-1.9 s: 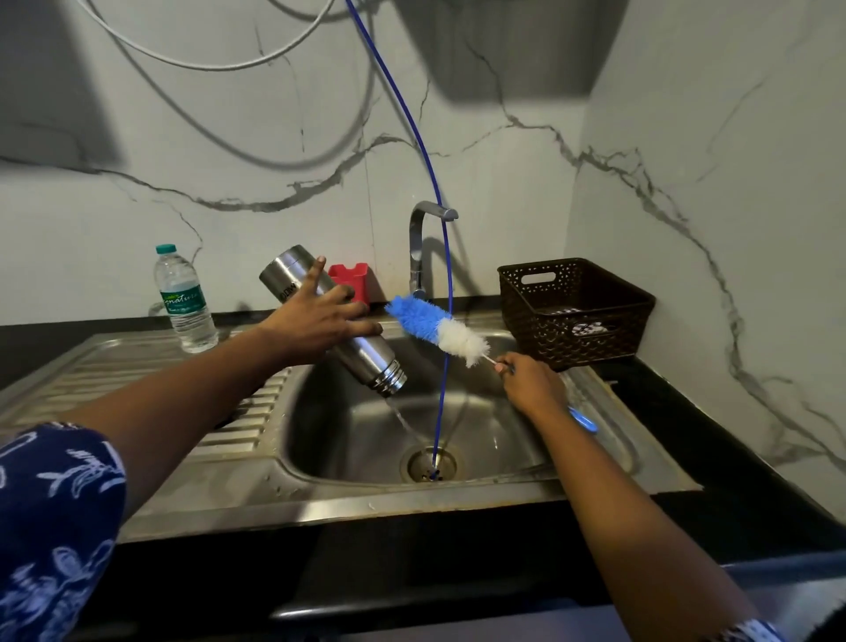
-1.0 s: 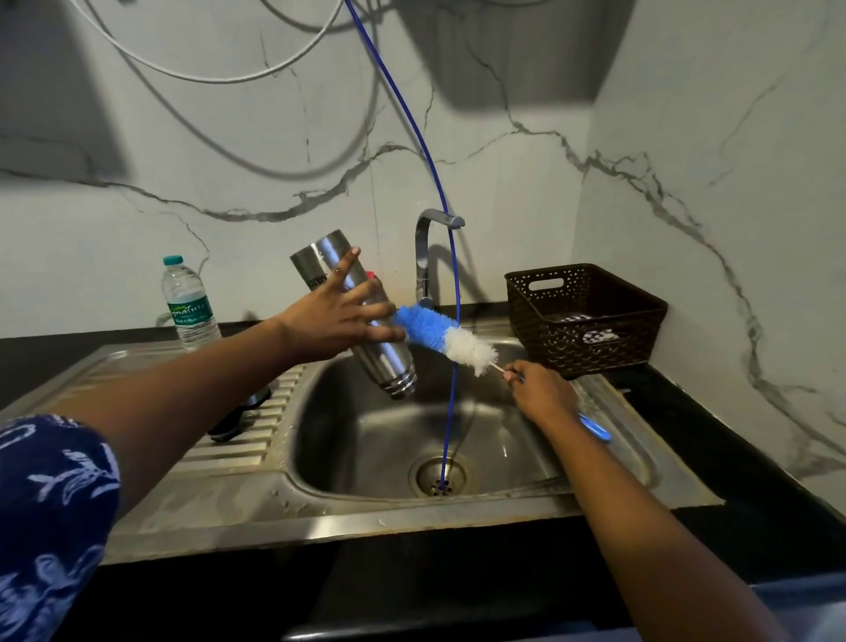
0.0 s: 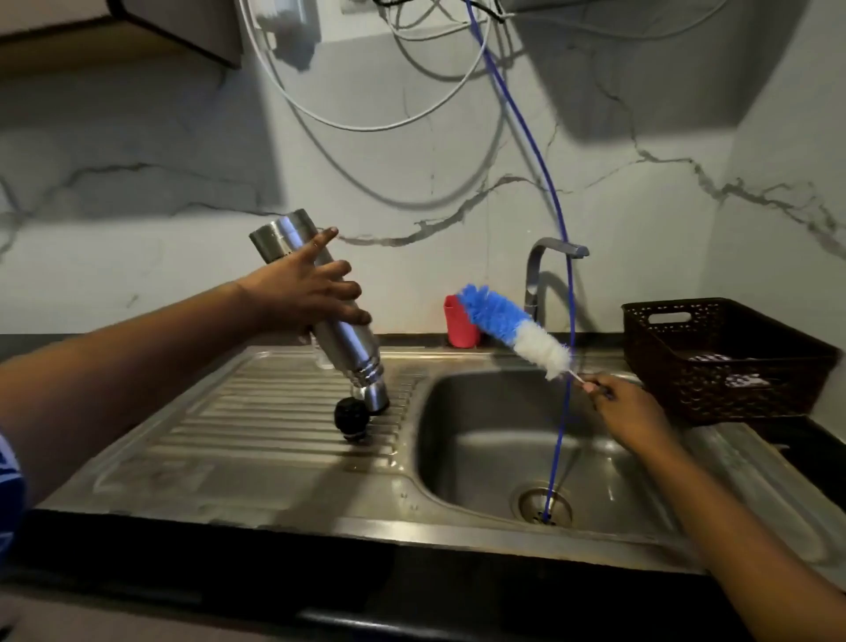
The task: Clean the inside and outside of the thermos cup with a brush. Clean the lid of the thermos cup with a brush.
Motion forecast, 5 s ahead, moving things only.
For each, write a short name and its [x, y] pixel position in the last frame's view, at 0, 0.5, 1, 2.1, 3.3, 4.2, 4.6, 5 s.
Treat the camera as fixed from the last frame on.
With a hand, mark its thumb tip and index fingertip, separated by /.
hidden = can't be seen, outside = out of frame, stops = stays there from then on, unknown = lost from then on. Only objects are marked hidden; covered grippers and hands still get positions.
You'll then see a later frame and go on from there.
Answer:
stainless steel thermos flask: [321, 300] [253, 355] [264, 361] [260, 360] [263, 354] stops
blue and white bottle brush: [521, 334] [467, 334] [468, 337] [469, 342] [478, 339] [484, 265] [463, 294] [477, 251]
small steel thermos cup: [373, 396] [373, 396] [373, 396] [373, 396] [379, 398] [415, 374] stops
left hand: [271, 336]/[343, 316] [251, 361]/[295, 359] [254, 379]/[304, 368] [260, 384]/[302, 373] [390, 402]/[382, 371] [400, 367]/[418, 370] [404, 364]/[423, 368] [405, 362]/[424, 366]
right hand: [588, 387]/[577, 381] [518, 386]/[512, 383] [519, 385]/[516, 381] [521, 387]/[517, 384] [532, 383]/[525, 380] [541, 253]/[541, 240] [483, 238]/[487, 238] [510, 188]/[514, 183]

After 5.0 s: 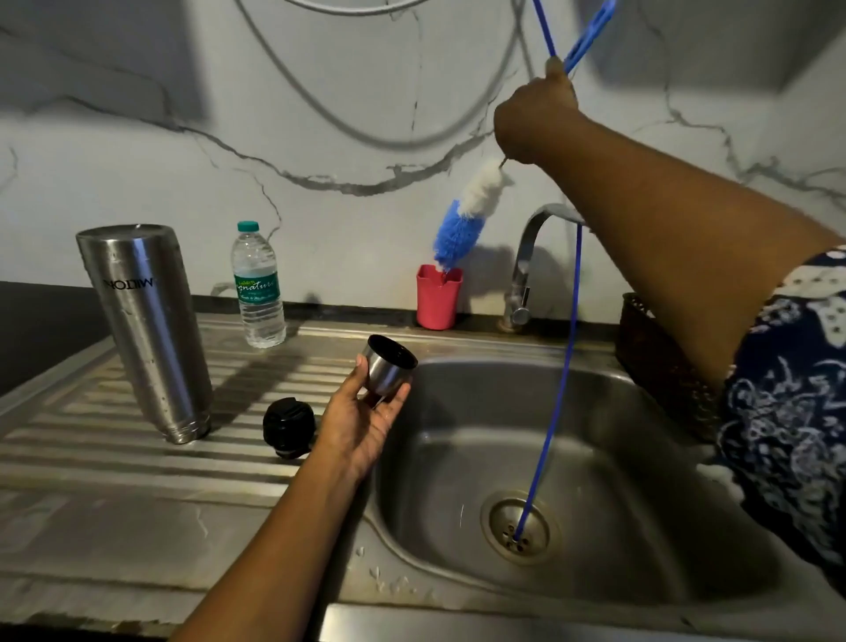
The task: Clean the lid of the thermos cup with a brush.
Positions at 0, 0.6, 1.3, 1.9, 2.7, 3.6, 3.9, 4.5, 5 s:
blue and white bottle brush: [471, 212] [508, 283] [487, 372] [483, 369] [471, 368] [492, 379] [480, 372] [575, 353] [511, 365]
small steel thermos cup: [387, 365] [400, 366] [416, 377] [404, 372] [401, 377] [419, 381] [412, 381] [416, 377] [401, 370]
left hand: [368, 354]/[391, 357] [370, 354]/[402, 358] [409, 372]/[415, 364] [408, 370]/[408, 340] [387, 366]/[397, 364] [420, 373]/[416, 352] [413, 372]/[408, 358] [404, 367]/[418, 358] [393, 351]/[417, 360]
right hand: [527, 128]/[531, 123] [656, 256]/[627, 252] [600, 346]/[597, 364] [631, 377]/[623, 393] [604, 361]/[602, 350] [622, 371]/[622, 395] [602, 380]/[606, 370] [708, 387]/[684, 396] [631, 402]/[603, 377]

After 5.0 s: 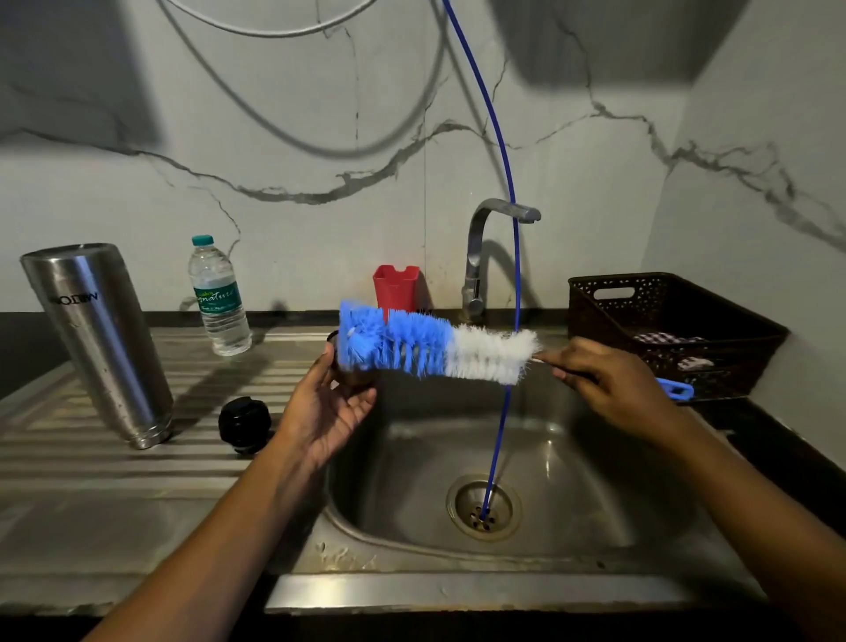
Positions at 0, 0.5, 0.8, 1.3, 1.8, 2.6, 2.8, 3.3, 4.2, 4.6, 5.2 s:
blue and white bottle brush: [448, 349] [482, 355] [478, 361] [463, 364] [487, 366] [467, 359] [492, 361] [459, 363] [488, 367] [477, 360] [491, 366]
left hand: [336, 345]/[362, 352] [334, 345]/[369, 346] [333, 329]/[379, 345] [341, 343]/[381, 344] [346, 339]/[380, 346] [348, 346]/[381, 343] [338, 333]/[380, 346] [351, 345]/[380, 350] [356, 348]/[389, 350] [349, 334]/[389, 347] [342, 342]/[384, 345]
right hand: [556, 373]/[532, 354] [573, 371]/[559, 351] [567, 374]/[549, 355] [557, 375]/[538, 352] [580, 374]/[562, 353] [565, 373]/[548, 358] [583, 369]/[570, 358] [554, 376]/[538, 363] [574, 378]/[558, 361] [566, 372]/[553, 360] [569, 371]/[561, 363]

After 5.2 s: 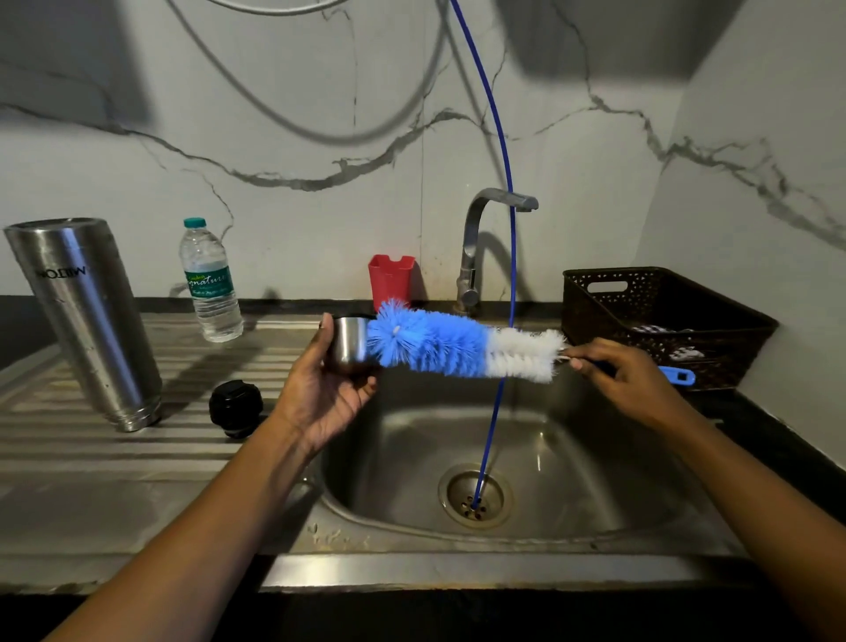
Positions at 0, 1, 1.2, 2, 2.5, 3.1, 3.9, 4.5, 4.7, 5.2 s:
blue and white bottle brush: [486, 352] [473, 346] [469, 344] [450, 381] [463, 377] [460, 386] [490, 366] [496, 295] [477, 281] [476, 316]
small steel thermos cup: [348, 344] [342, 342] [344, 344] [363, 344] [370, 342] [369, 340] [362, 337] [384, 361] [389, 384] [410, 375]
left hand: [338, 320]/[380, 328] [329, 319]/[375, 324] [333, 319]/[378, 323] [363, 336]/[364, 334] [366, 339]/[369, 328] [365, 337]/[363, 324] [356, 333]/[354, 318] [406, 388]/[370, 339] [414, 420]/[397, 359] [413, 399]/[418, 344]
right hand: [564, 357]/[556, 350] [559, 361]/[545, 348] [554, 354]/[546, 343] [556, 368]/[543, 359] [561, 367]/[552, 364] [562, 389]/[556, 403] [585, 378]/[583, 401] [571, 349]/[561, 369] [519, 361]/[506, 371] [527, 381]/[511, 390]

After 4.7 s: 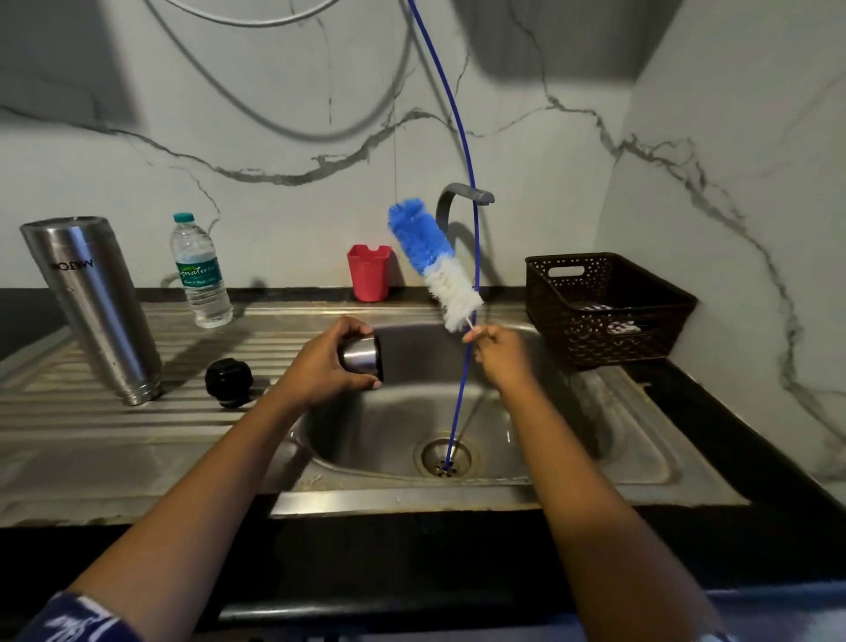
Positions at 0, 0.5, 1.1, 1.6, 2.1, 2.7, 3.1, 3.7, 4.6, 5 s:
blue and white bottle brush: [439, 267] [440, 298] [393, 303] [394, 310] [404, 304] [383, 219] [374, 224] [373, 197] [435, 301] [449, 315]
small steel thermos cup: [361, 357] [380, 349] [176, 393] [163, 428] stops
black thermos stopper lid: [229, 381] [229, 381] [229, 381] [229, 381] [238, 374] [318, 329] [320, 328] [328, 334] [341, 322] [348, 322]
left hand: [383, 387]/[369, 336] [383, 370]/[388, 323] [206, 397]/[191, 349] [177, 447]/[173, 383] [242, 397]/[247, 357] [301, 320]/[323, 327] [299, 318]/[327, 324] [315, 322]/[337, 326] [330, 310]/[344, 322] [342, 318]/[353, 320]
right hand: [478, 337]/[464, 345] [485, 354]/[471, 362] [449, 361]/[435, 363] [450, 365]/[435, 368] [457, 360]/[444, 362] [454, 217]/[456, 210] [393, 155]/[400, 144] [398, 119]/[403, 107] [524, 323]/[502, 309] [527, 332]/[509, 316]

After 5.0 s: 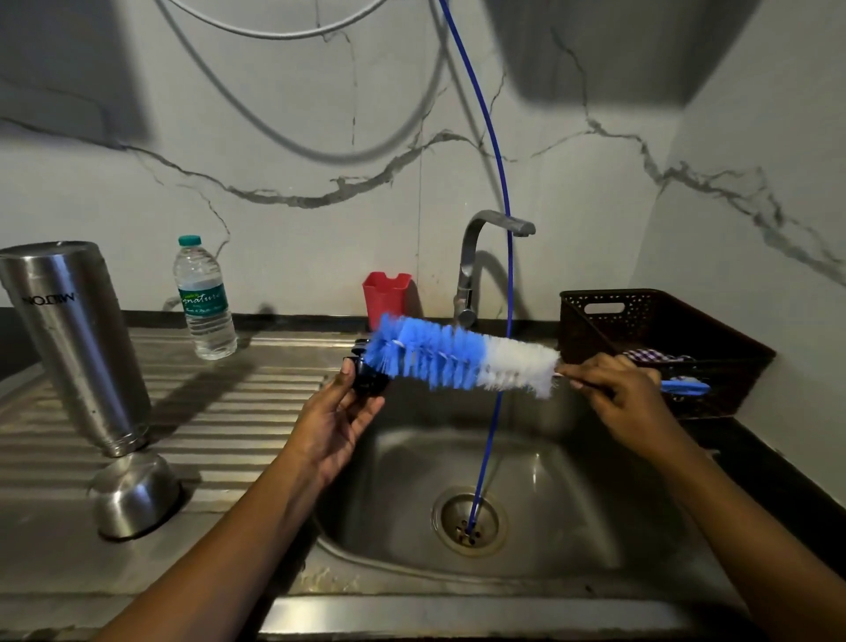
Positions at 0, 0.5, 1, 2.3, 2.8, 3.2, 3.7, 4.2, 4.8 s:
black thermos stopper lid: [369, 371] [381, 384] [370, 378] [361, 360] [357, 367] [366, 365] [364, 358] stops
left hand: [362, 367]/[373, 365] [370, 389]/[386, 370] [360, 380]/[374, 362] [345, 358]/[359, 349] [335, 351]/[369, 350] [362, 361]/[378, 350] [358, 360]/[382, 352] [351, 367]/[384, 354] [354, 364]/[358, 350]
right hand: [575, 386]/[554, 366] [566, 386]/[546, 369] [560, 383]/[545, 366] [586, 380]/[561, 362] [563, 389]/[543, 369] [556, 390]/[540, 368] [566, 390]/[550, 370] [568, 387]/[552, 366] [577, 385]/[556, 366]

